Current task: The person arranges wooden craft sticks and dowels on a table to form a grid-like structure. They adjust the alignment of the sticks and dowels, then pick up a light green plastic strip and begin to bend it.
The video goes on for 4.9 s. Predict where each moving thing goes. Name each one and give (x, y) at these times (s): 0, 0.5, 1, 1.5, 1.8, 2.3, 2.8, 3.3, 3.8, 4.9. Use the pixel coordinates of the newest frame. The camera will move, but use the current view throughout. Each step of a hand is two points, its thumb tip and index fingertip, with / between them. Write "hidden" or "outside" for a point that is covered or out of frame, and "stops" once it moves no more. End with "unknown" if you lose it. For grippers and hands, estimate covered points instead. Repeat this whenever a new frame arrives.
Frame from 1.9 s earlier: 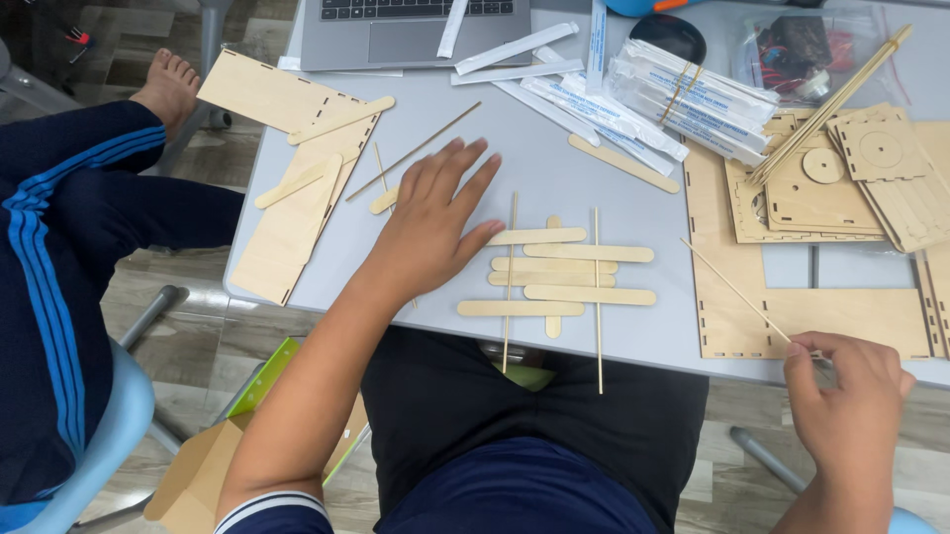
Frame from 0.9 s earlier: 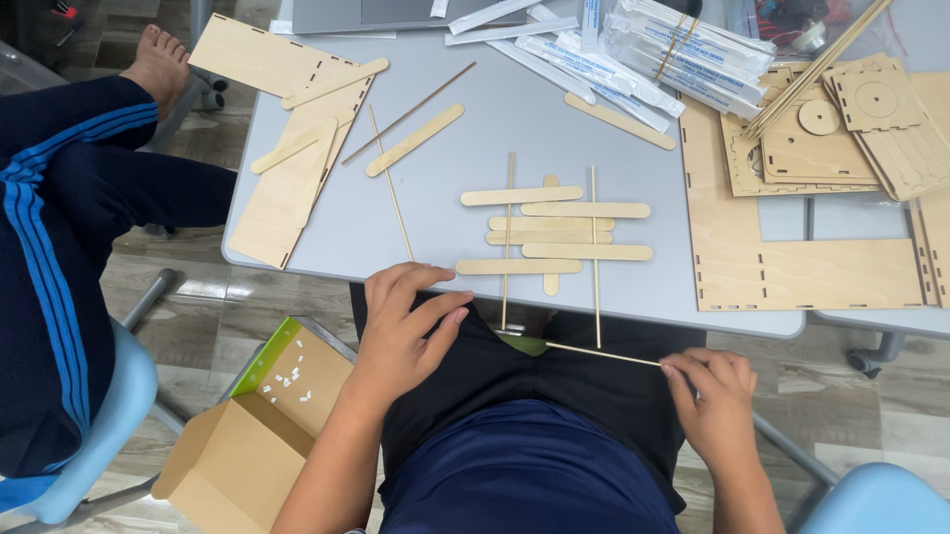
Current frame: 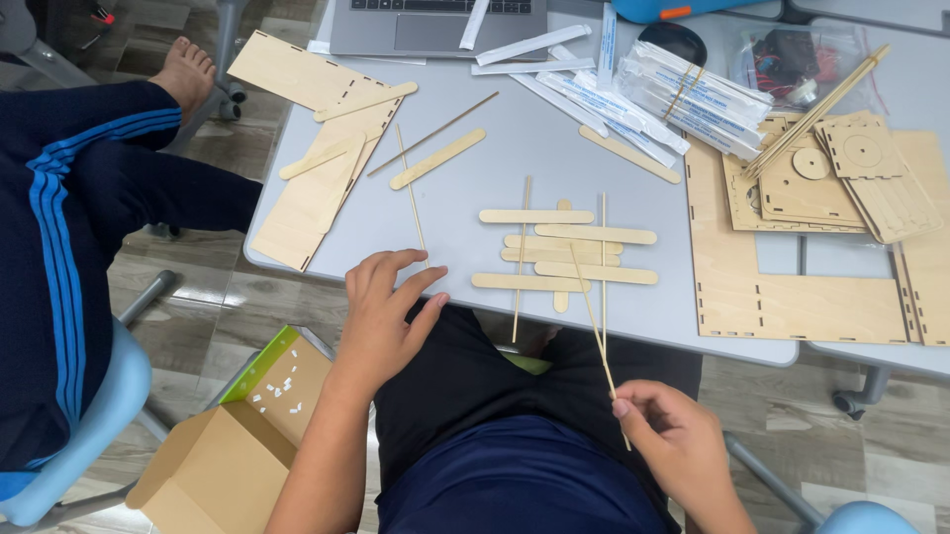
thin wooden dowel: (600, 344) (579, 356) (687, 330) (670, 331) (680, 323) (673, 324) (635, 387) (595, 356) (633, 394) (572, 318)
left hand: (444, 298)/(443, 271) (444, 306)/(442, 276) (494, 248)/(488, 203) (497, 247)/(493, 205) (497, 250)/(493, 206) (497, 253)/(491, 208) (501, 274)/(497, 220) (491, 308)/(494, 276) (480, 307)/(484, 287) (569, 283)/(572, 225)
right hand: (617, 408)/(615, 400) (585, 410)/(580, 403) (675, 386)/(679, 376) (666, 384)/(671, 377) (674, 379)/(677, 370) (681, 380)/(685, 368) (675, 411)/(679, 401) (640, 383)/(643, 373) (706, 405)/(706, 396) (606, 331)/(606, 320)

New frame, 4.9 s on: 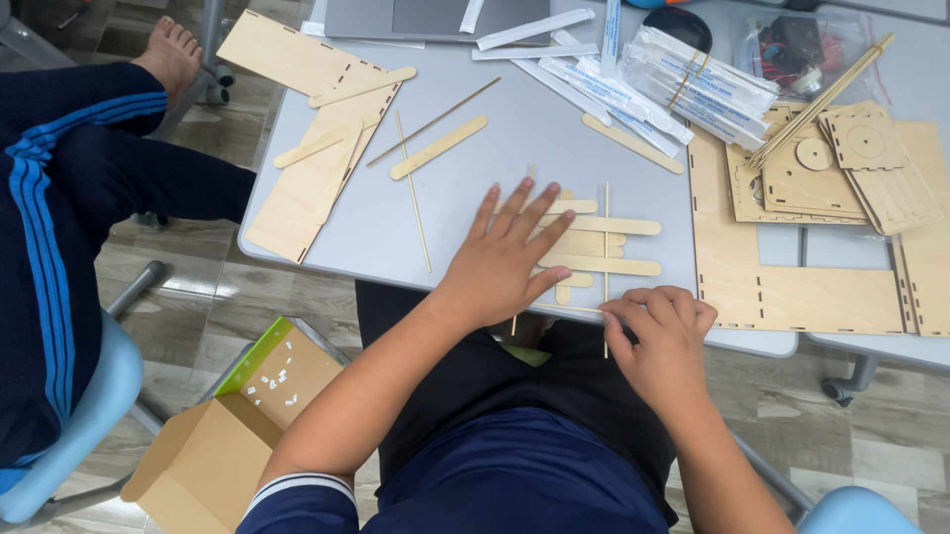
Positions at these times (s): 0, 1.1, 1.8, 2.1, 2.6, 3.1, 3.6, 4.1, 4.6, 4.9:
thin wooden dowel: (572, 309) (541, 309) (533, 308) (533, 308) (530, 314) (536, 312) (528, 310) (577, 318) (663, 214) (693, 187)
left hand: (570, 274)/(573, 215) (581, 289)/(611, 248) (584, 286)/(610, 249) (585, 287)/(612, 247) (564, 277)/(586, 253) (562, 302)/(564, 298) (573, 266)/(603, 231) (501, 205)/(538, 162) (504, 318)/(538, 224) (504, 323)/(537, 220)
right hand: (606, 322)/(606, 311) (601, 322)/(602, 308) (586, 325)/(584, 311) (586, 320)/(586, 308) (588, 326)/(589, 314) (586, 325)/(587, 311) (586, 324)/(588, 312) (648, 332)/(651, 321) (682, 263)/(694, 233) (696, 215)/(705, 175)

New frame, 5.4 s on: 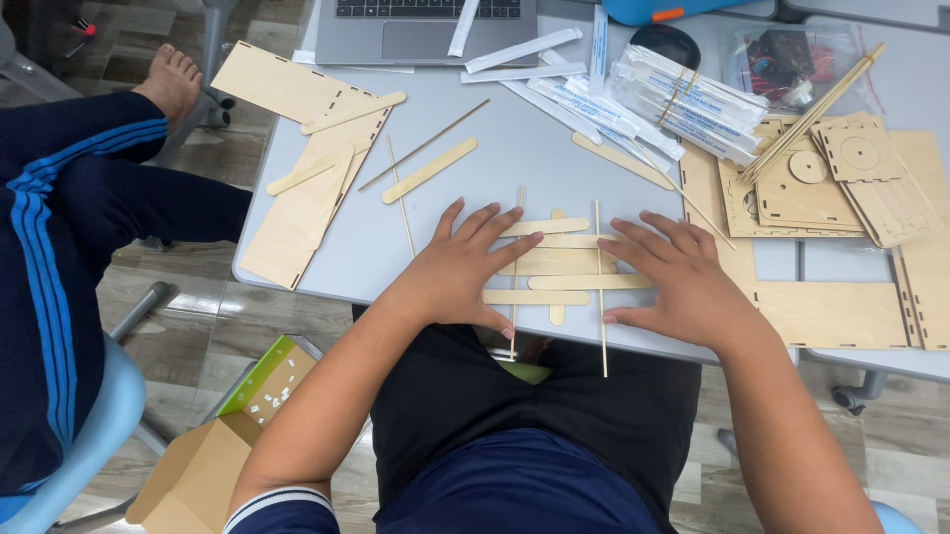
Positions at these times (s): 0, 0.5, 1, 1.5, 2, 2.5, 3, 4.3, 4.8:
left hand: (509, 345)/(538, 235) (507, 343)/(541, 235) (508, 343)/(543, 236) (545, 328)/(550, 223) (549, 310)/(557, 228) (566, 265)/(569, 209) (565, 246)/(562, 196) (559, 283)/(556, 234) (559, 285)/(560, 235)
right hand: (607, 321)/(602, 244) (605, 326)/(595, 242) (602, 325)/(591, 246) (563, 296)/(575, 218) (558, 288)/(570, 224) (556, 285)/(570, 221) (556, 286)/(569, 222) (562, 279)/(570, 223) (599, 280)/(621, 223)

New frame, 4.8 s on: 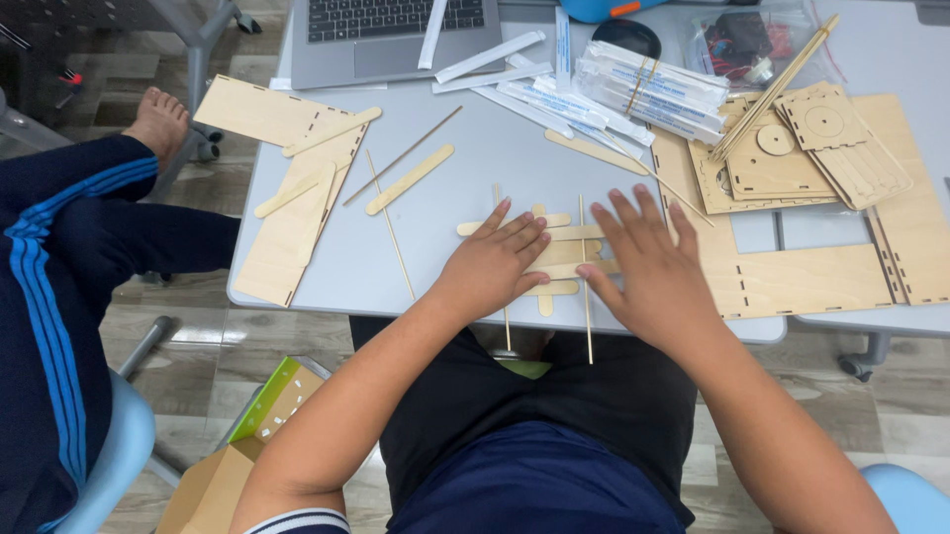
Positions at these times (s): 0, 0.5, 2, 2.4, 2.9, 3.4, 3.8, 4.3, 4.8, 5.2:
thin wooden dowel: (671, 190) (672, 190) (519, 217) (518, 236) (518, 241) (537, 364) (533, 344) (536, 338) stops
left hand: (551, 279)/(547, 231) (550, 280)/(547, 236) (556, 284)/(555, 236) (558, 291)/(559, 244) (557, 300)/(560, 252) stops
right hand: (587, 270)/(602, 212) (677, 214)/(687, 196) (569, 224)/(551, 202) (572, 232)/(551, 218) (567, 245)/(553, 218) (604, 370)/(607, 355) (572, 352)/(578, 344) (568, 346)/(577, 341) stops

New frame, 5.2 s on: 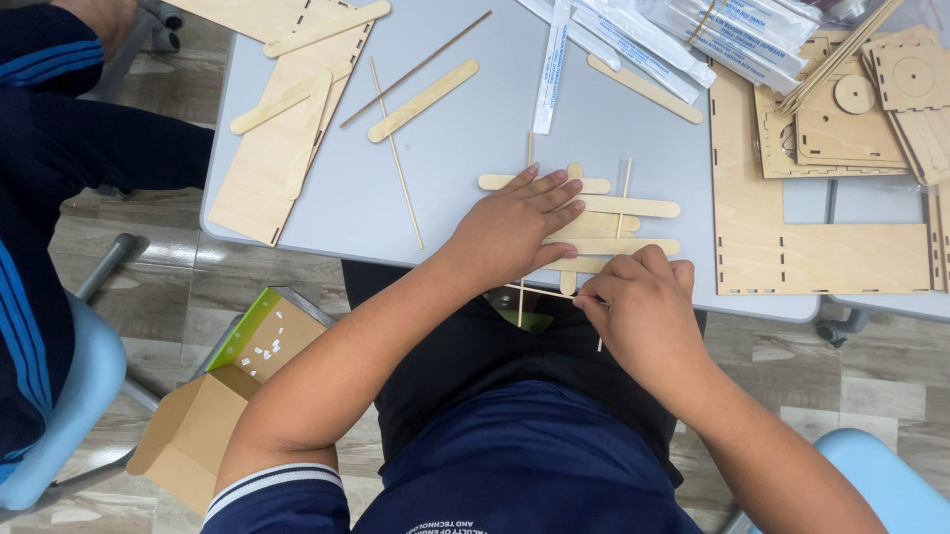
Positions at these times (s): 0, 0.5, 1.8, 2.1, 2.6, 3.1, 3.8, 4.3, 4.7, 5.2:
thin wooden dowel: (552, 294) (554, 293) (733, 221) (743, 196) (780, 216) stops
wooden craft stick: (613, 205) (613, 205) (613, 205) (613, 205) (598, 200) stops
wooden craft stick: (610, 246) (610, 246) (610, 246) (610, 246) (608, 237) (606, 238) stops
left hand: (572, 255)/(579, 203) (573, 254)/(579, 202) (572, 245)/(578, 190) (537, 238)/(538, 179) (570, 256)/(571, 176) (563, 248)/(564, 170) (560, 242)/(570, 184) (565, 240)/(580, 189) (561, 232)/(575, 196) (502, 208)/(514, 168)
right hand: (579, 303)/(587, 301) (578, 302)/(586, 300) (743, 272)/(757, 273) (696, 231)/(719, 206) (623, 236)/(633, 187) (625, 238)/(630, 189) (606, 226)/(599, 186) (621, 242)/(624, 195) (634, 256)/(643, 226) (637, 255)/(643, 229)

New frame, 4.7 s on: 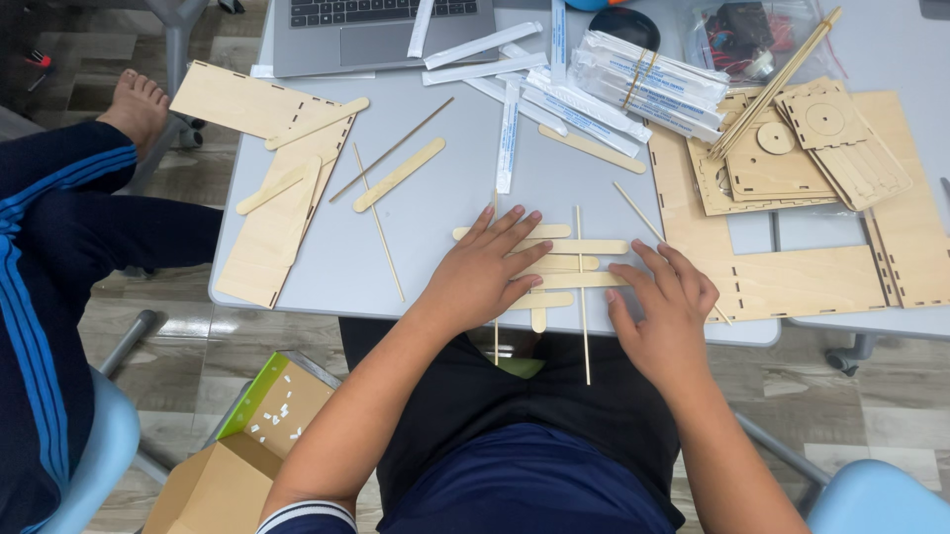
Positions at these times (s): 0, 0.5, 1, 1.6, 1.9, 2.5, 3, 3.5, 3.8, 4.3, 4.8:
left hand: (539, 278)/(548, 245) (481, 261)/(490, 225) (484, 266)/(492, 238) (486, 281)/(485, 257) (489, 284)/(486, 261) (485, 286)/(477, 264) (487, 287)/(476, 271) (485, 283)/(474, 264) (477, 271)/(466, 255) (485, 315)/(490, 222) (492, 335)/(510, 229)
right hand: (610, 296)/(614, 267) (613, 295)/(615, 270) (619, 301)/(618, 276) (609, 299)/(602, 269) (605, 296)/(599, 271) (611, 292)/(608, 268) (607, 288)/(606, 263) (605, 291)/(606, 265) (625, 301)/(626, 267) (612, 322)/(601, 258) (599, 329)/(583, 250)

